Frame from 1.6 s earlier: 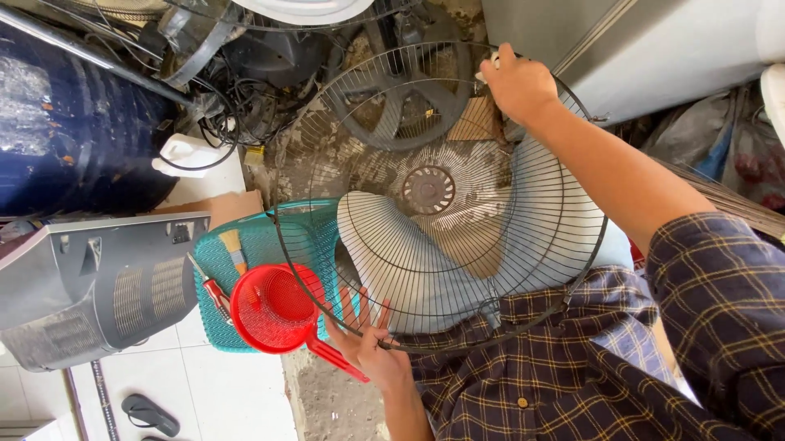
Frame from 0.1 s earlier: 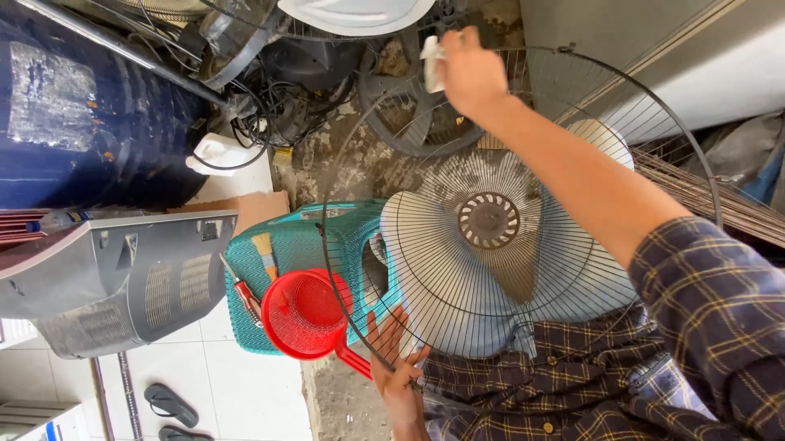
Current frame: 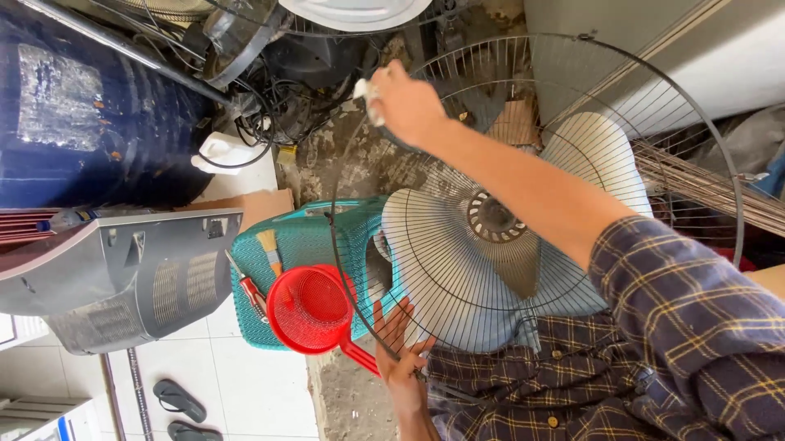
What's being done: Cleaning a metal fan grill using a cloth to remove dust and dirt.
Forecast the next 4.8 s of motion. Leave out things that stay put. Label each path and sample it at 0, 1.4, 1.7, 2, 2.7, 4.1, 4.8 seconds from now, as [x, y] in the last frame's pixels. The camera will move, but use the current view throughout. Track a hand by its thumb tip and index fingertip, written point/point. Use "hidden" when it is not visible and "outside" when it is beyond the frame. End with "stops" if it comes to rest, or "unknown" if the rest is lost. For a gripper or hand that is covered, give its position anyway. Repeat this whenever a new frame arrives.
black wire fan grill: [515, 216] [504, 195] [499, 189] [502, 192] [495, 194] [461, 215] [443, 202]
off-white cleaning cloth: [369, 99] [330, 195] [337, 234] [329, 211] [321, 241] [532, 361] [604, 196]
left hand: [421, 365]/[377, 301] [380, 308]/[346, 243] [370, 290]/[348, 239] [371, 289]/[341, 229] [365, 284]/[328, 241] [377, 339]/[323, 308] [410, 353]/[365, 309]
right hand: [377, 101]/[380, 85] [345, 198]/[326, 185] [348, 247]/[324, 244] [345, 218]/[332, 197] [331, 253]/[322, 237] [560, 372]/[540, 380] [612, 224]/[600, 210]

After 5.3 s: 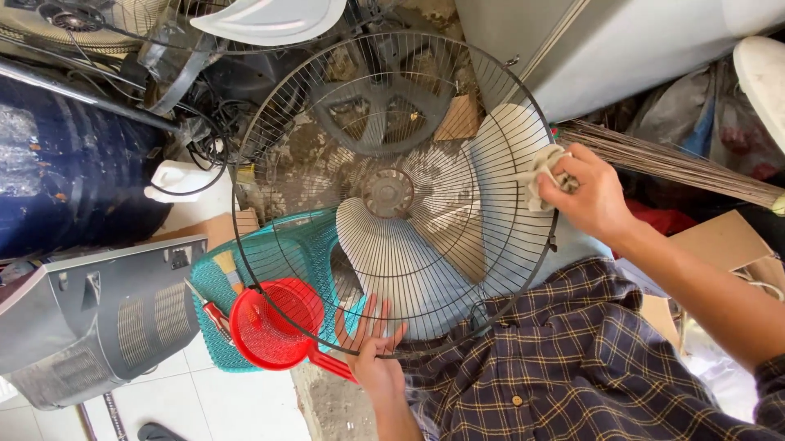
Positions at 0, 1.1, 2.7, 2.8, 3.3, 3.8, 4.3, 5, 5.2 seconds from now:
black wire fan grill: [391, 194] [398, 204] [406, 214] [414, 199] [411, 197] [413, 198] [412, 201] [402, 203] [398, 219]
off-white cleaning cloth: [545, 175] [478, 89] [471, 151] [493, 128] [452, 117] [465, 77] [425, 83] [583, 77] [631, 79]
left hand: [384, 344]/[336, 309] [393, 365]/[343, 324] outside [492, 354]/[519, 374] [511, 357]/[474, 285] [504, 359]/[475, 286] [485, 364]/[492, 310] [465, 316]/[464, 306] [350, 322]/[349, 317]
right hand: [542, 180]/[552, 181] [474, 76]/[486, 85] [429, 190]/[434, 182] [430, 167]/[437, 157] [456, 132]/[442, 120] [487, 106]/[472, 73] [426, 104]/[411, 86] [594, 82]/[581, 76] [653, 91]/[653, 71]

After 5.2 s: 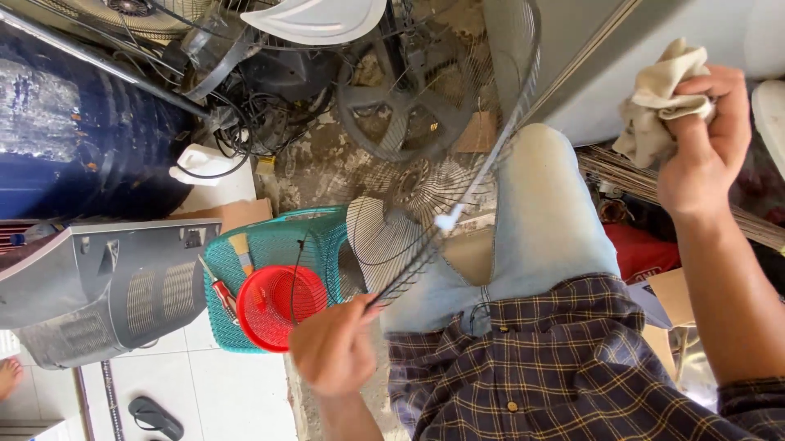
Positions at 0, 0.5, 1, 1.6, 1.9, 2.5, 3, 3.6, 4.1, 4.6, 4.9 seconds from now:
black wire fan grill: [423, 208] [393, 185] [425, 190] [493, 242] [491, 243] [477, 234] [485, 237] [499, 217] [499, 207] [489, 215] [472, 215]
off-white cleaning cloth: [660, 102] [629, 17] [598, 50] [602, 153] [575, 103] [462, 180] [475, 179] [495, 143] [486, 125] [438, 122] [434, 74]
left hand: [366, 300]/[366, 294] [166, 403]/[197, 398] [200, 320]/[214, 312] [361, 297]/[355, 305] [366, 289]/[355, 301] [357, 208]/[329, 211] [357, 184]/[329, 199] [362, 158]/[336, 175] [359, 153]/[336, 169] [343, 185]/[329, 192] [323, 200]/[318, 210]
right hand: [680, 115]/[682, 96] [638, 9]/outside outside [601, 119]/[605, 127] [590, 103]/[597, 90] [459, 208]/[441, 190] [476, 196]/[465, 177] [496, 154]/[486, 138] [482, 141]/[464, 128] [435, 148]/[416, 138] [438, 81]/[429, 67]

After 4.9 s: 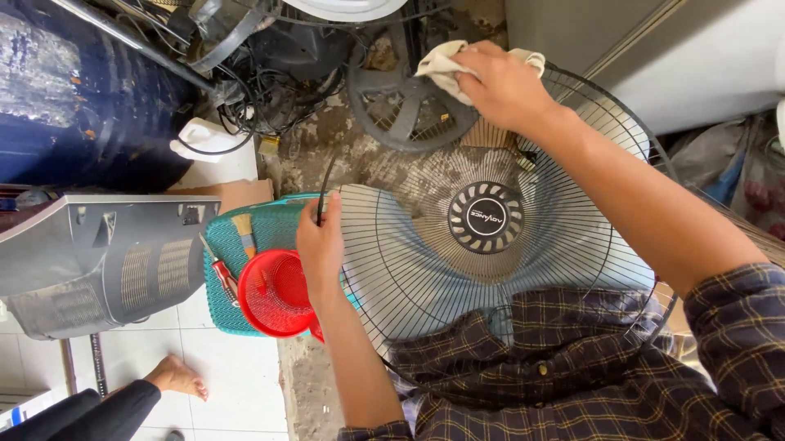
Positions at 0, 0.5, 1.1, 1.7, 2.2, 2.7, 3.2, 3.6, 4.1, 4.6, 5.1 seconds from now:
black wire fan grill: [491, 220] [465, 208] [471, 209] [483, 201] [491, 197] [487, 203] stops
off-white cleaning cloth: [460, 69] [405, 149] [421, 191] [381, 118] [380, 76] [335, 183] [360, 166] [471, 46] [513, 68] [530, 77] [538, 54]
left hand: [335, 196]/[327, 206] [320, 191]/[307, 201] [321, 181]/[308, 189] [312, 188]/[317, 179] [312, 192]/[318, 179] [310, 192]/[317, 180] [306, 190]/[312, 179] [312, 193]/[318, 177] stops
right hand: [464, 77]/[455, 61] [409, 192]/[380, 190] [448, 206]/[408, 199] [382, 149]/[359, 142] [377, 92]/[378, 74] [358, 193]/[333, 182] [379, 183]/[368, 161] [476, 52]/[494, 45] [513, 80]/[534, 41] [531, 80]/[551, 54] [529, 59]/[565, 16]

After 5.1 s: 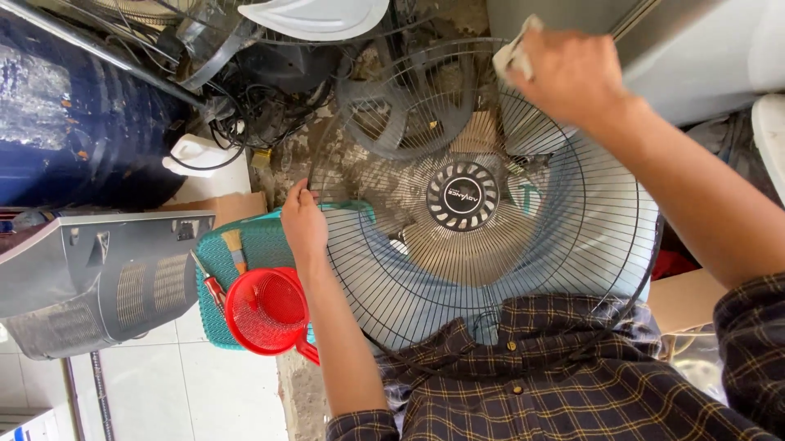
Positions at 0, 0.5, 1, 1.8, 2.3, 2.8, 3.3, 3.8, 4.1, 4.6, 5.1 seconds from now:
off-white cleaning cloth: [516, 53] [465, 38] [438, 78] [362, 276] [363, 207] [367, 219] [330, 238] [311, 237] [370, 239] [400, 258] [328, 287]
left hand: [302, 194]/[309, 181] [304, 195]/[308, 181] [304, 192]/[309, 182] [297, 186]/[300, 173] [338, 211]/[330, 192] [427, 209]/[421, 189] [348, 234]/[351, 228] [323, 246]/[325, 238] [411, 233]/[425, 234] [415, 265]/[410, 258] [344, 284]/[337, 280]
right hand: [508, 58]/[541, 14] [464, 56]/[477, 37] [446, 97]/[445, 80] [376, 305]/[373, 287] [399, 205]/[380, 163] [411, 154]/[396, 141] [401, 161]/[397, 152] [412, 150]/[406, 142] [427, 128]/[416, 129] [479, 100]/[460, 105] [447, 113]/[430, 120]

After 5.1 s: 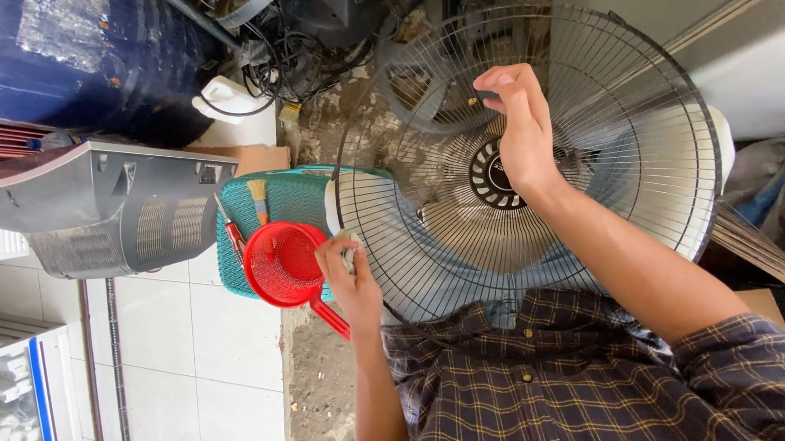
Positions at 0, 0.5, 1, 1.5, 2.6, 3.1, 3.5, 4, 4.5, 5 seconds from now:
black wire fan grill: [518, 172] [519, 173] [521, 178] [522, 183] [515, 181] [512, 184] [515, 185] [518, 189] [525, 186] [520, 183]
off-white cleaning cloth: [347, 251] [371, 169] [455, 170] [380, 73] [432, 110] [449, 96] [515, 103] [557, 138] [531, 165] [614, 130]
left hand: [363, 251]/[357, 245] [381, 167]/[385, 164] [518, 175]/[523, 152] [383, 72]/[379, 66] [392, 74]/[368, 85] [385, 86]/[365, 92] [387, 85]/[366, 90] [392, 81]/[367, 88] stops
right hand: [507, 82]/[486, 89] [500, 88]/[482, 87] [551, 74]/[537, 72] [535, 66]/[523, 79] [445, 128]/[427, 117] [444, 138]/[429, 126] [520, 157]/[497, 134] [575, 191]/[555, 179] [549, 214]/[546, 200] [622, 176]/[635, 121]

